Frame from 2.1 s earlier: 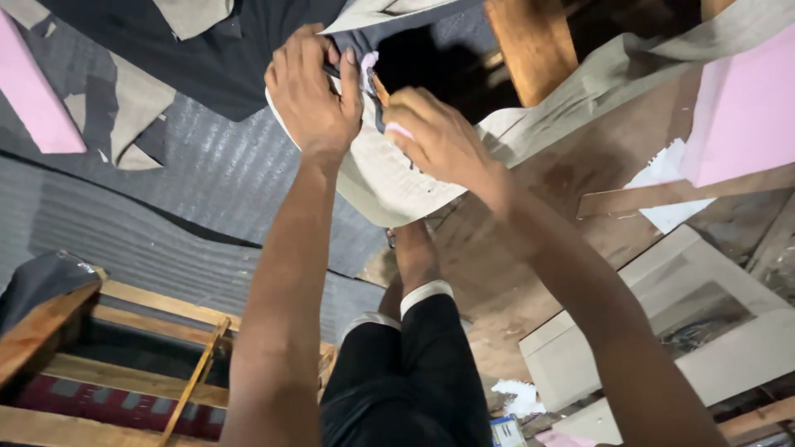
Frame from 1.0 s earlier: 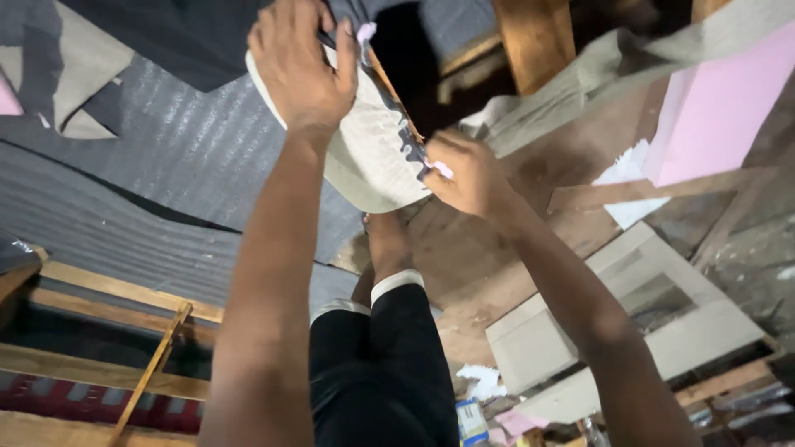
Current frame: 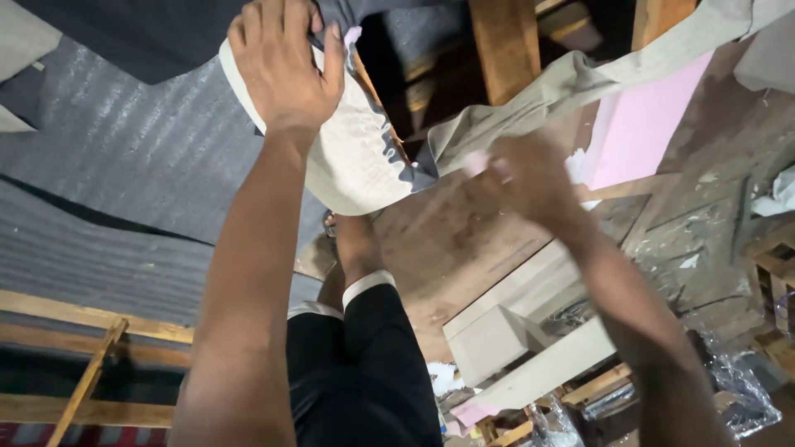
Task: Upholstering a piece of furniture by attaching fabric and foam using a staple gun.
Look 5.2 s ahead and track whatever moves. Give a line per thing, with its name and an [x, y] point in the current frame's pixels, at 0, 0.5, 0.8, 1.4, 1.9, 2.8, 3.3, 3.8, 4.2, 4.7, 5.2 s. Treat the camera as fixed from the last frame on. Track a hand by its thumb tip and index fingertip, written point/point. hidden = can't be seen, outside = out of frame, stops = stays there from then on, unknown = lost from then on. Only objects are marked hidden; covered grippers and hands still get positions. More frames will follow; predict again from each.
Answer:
small pink foam scrap: [476, 163] [453, 225] [449, 238] stops
large pink foam sheet: [643, 124] [643, 124] [643, 124] [643, 124] [643, 124] [643, 124] [643, 124] [643, 124] [716, 38] [719, 44] outside
beige fabric cover on wooden frame: [422, 130] [413, 121] [419, 90] [412, 79] [417, 79] outside outside stops
left hand: [330, 32]/[312, 28] [355, 31]/[324, 19] [306, 14]/outside outside [425, 91]/[441, 39] [369, 125]/[356, 91] unknown
right hand: [487, 165]/[495, 162] [462, 268]/[480, 235] [425, 162]/[428, 145] [392, 83]/[396, 85] [394, 140]/[427, 116] [398, 129]/[400, 132] [519, 213]/[520, 213] [600, 204]/[597, 202] [655, 77]/[673, 74] [660, 90]/[675, 84] [681, 118]/[707, 108]

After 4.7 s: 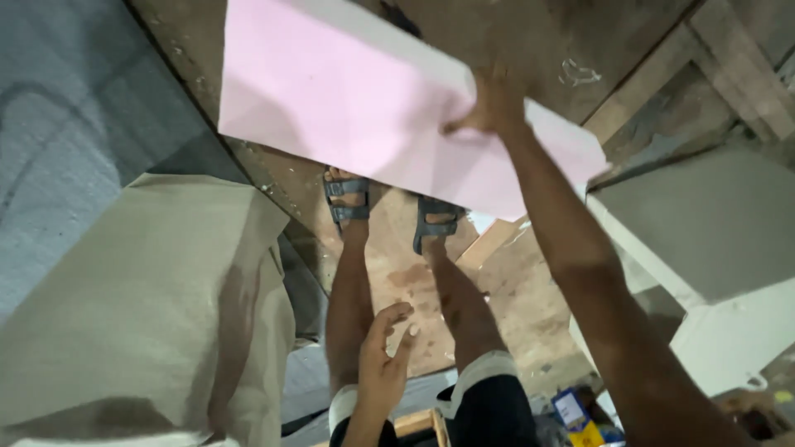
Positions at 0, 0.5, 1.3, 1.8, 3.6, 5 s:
large pink foam sheet: [391, 112] [331, 207] outside outside outside outside
left hand: [412, 329]/[405, 309] [429, 328]/[417, 311] outside unknown
right hand: [443, 134]/[474, 66] [456, 216]/[478, 166] outside outside [33, 438]/[42, 378] [93, 300]/[50, 244]

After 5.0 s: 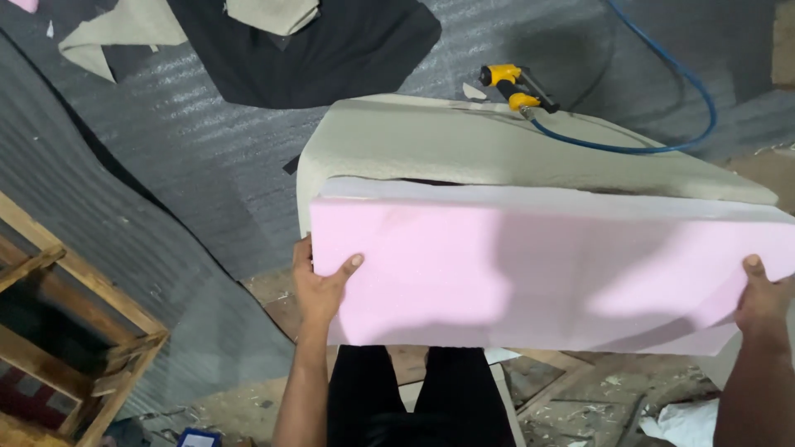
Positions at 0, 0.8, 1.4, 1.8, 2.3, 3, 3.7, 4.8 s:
large pink foam sheet: [553, 271] [539, 272] [548, 263] [514, 250] [500, 225] [300, 284] [334, 258] [308, 318]
left hand: [364, 256]/[324, 235] [376, 243]/[308, 221] [363, 218]/[320, 204] [368, 220]/[313, 203] [344, 224]/[296, 195] [308, 295]/[305, 295] [296, 299]/[304, 291] [334, 308]/[339, 314]
right hand: [746, 257]/[776, 249] [758, 264]/[752, 267] [792, 233]/[769, 219] outside [766, 214]/[762, 211] [265, 243]/[263, 198] [324, 160]/[333, 125] [275, 328]/[280, 295]

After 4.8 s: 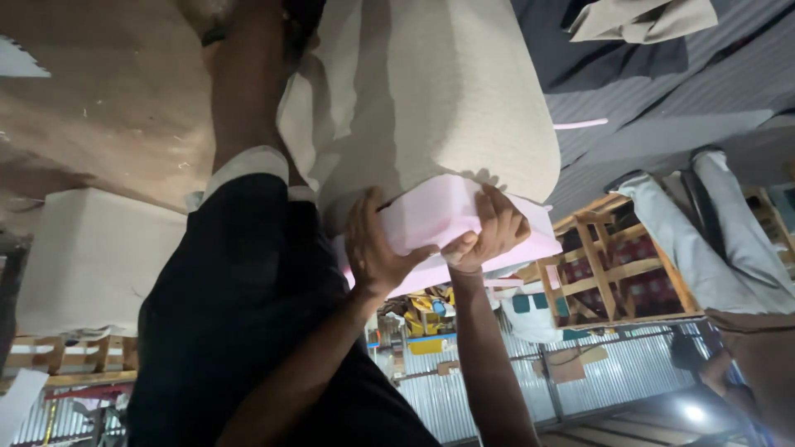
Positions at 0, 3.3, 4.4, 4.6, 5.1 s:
large pink foam sheet: [441, 230] [239, 167] [260, 245] stops
beige fabric cover on wooden frame: [422, 106] [422, 106] [356, 79] [347, 109] [357, 90]
right hand: [471, 230]/[478, 190] [77, 293]/[47, 274] [255, 290]/[252, 280] [304, 324]/[300, 318] [385, 265]/[387, 255]

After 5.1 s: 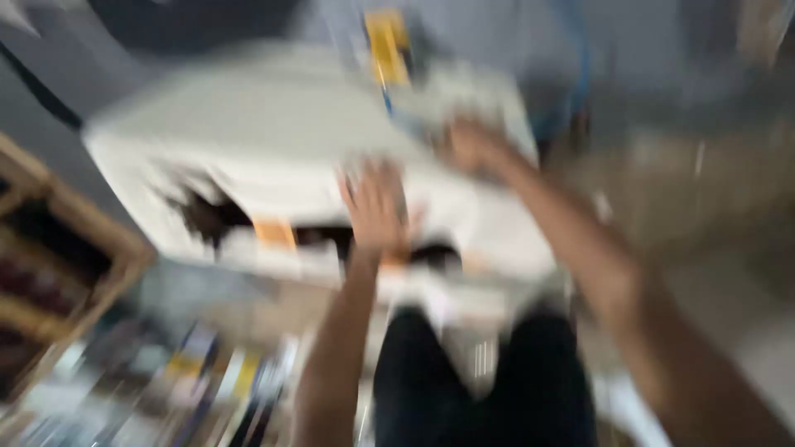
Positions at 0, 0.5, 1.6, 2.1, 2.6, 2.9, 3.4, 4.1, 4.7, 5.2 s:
yellow staple gun with blue hose: [391, 47] [495, 63] [531, 66] [571, 96] [537, 188] [520, 183] [538, 158] [454, 23] [445, 31] [502, 80]
beige fabric cover on wooden frame: [323, 174] [320, 171] [349, 175] [332, 182] [329, 182] [344, 182] [340, 168] [408, 138] [413, 142] [405, 136]
left hand: [420, 207]/[389, 170] [408, 197]/[350, 172] [409, 211]/[400, 218] [406, 242]/[401, 233] [411, 237]/[411, 220] [412, 238]/[412, 226] [369, 225]/[349, 220] [348, 172]/[372, 178] [343, 180]/[373, 186] [348, 185]/[369, 191]
right hand: [450, 154]/[462, 133] [645, 133]/[660, 123] [520, 83]/[524, 67] [534, 110]/[559, 103] [472, 217]/[438, 177] [431, 227]/[403, 199] [424, 232]/[398, 198] [298, 195]/[276, 180] [298, 197]/[282, 177] [360, 219]/[352, 195]

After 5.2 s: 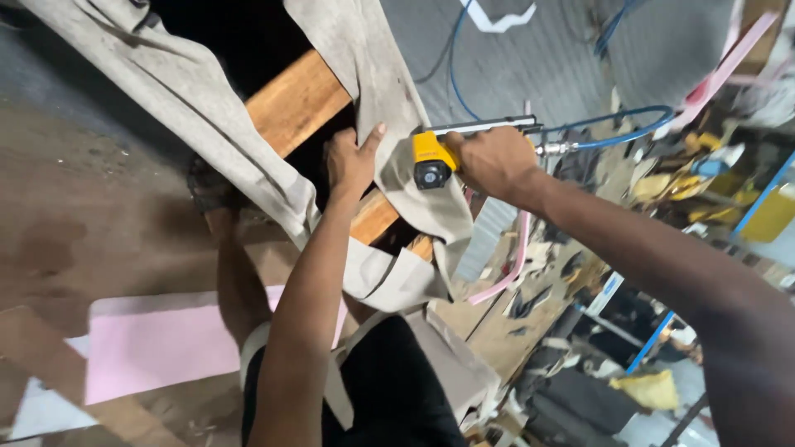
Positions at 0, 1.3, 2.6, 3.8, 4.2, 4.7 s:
yellow staple gun with blue hose: [457, 151] [436, 108] [440, 132] [466, 219] [454, 220] [463, 235]
beige fabric cover on wooden frame: [317, 130] [288, 94] [252, 65] [319, 42] [359, 59] [381, 94]
left hand: [388, 131]/[365, 149] [374, 98]/[360, 108] [385, 143]/[366, 150] [376, 105]/[347, 96] [358, 93]/[306, 72] [435, 158]/[404, 131]
right hand: [458, 163]/[456, 143] [445, 123]/[433, 87] [443, 141]/[433, 109] [463, 240]/[463, 204] [452, 239]/[453, 208] [461, 241]/[459, 220]

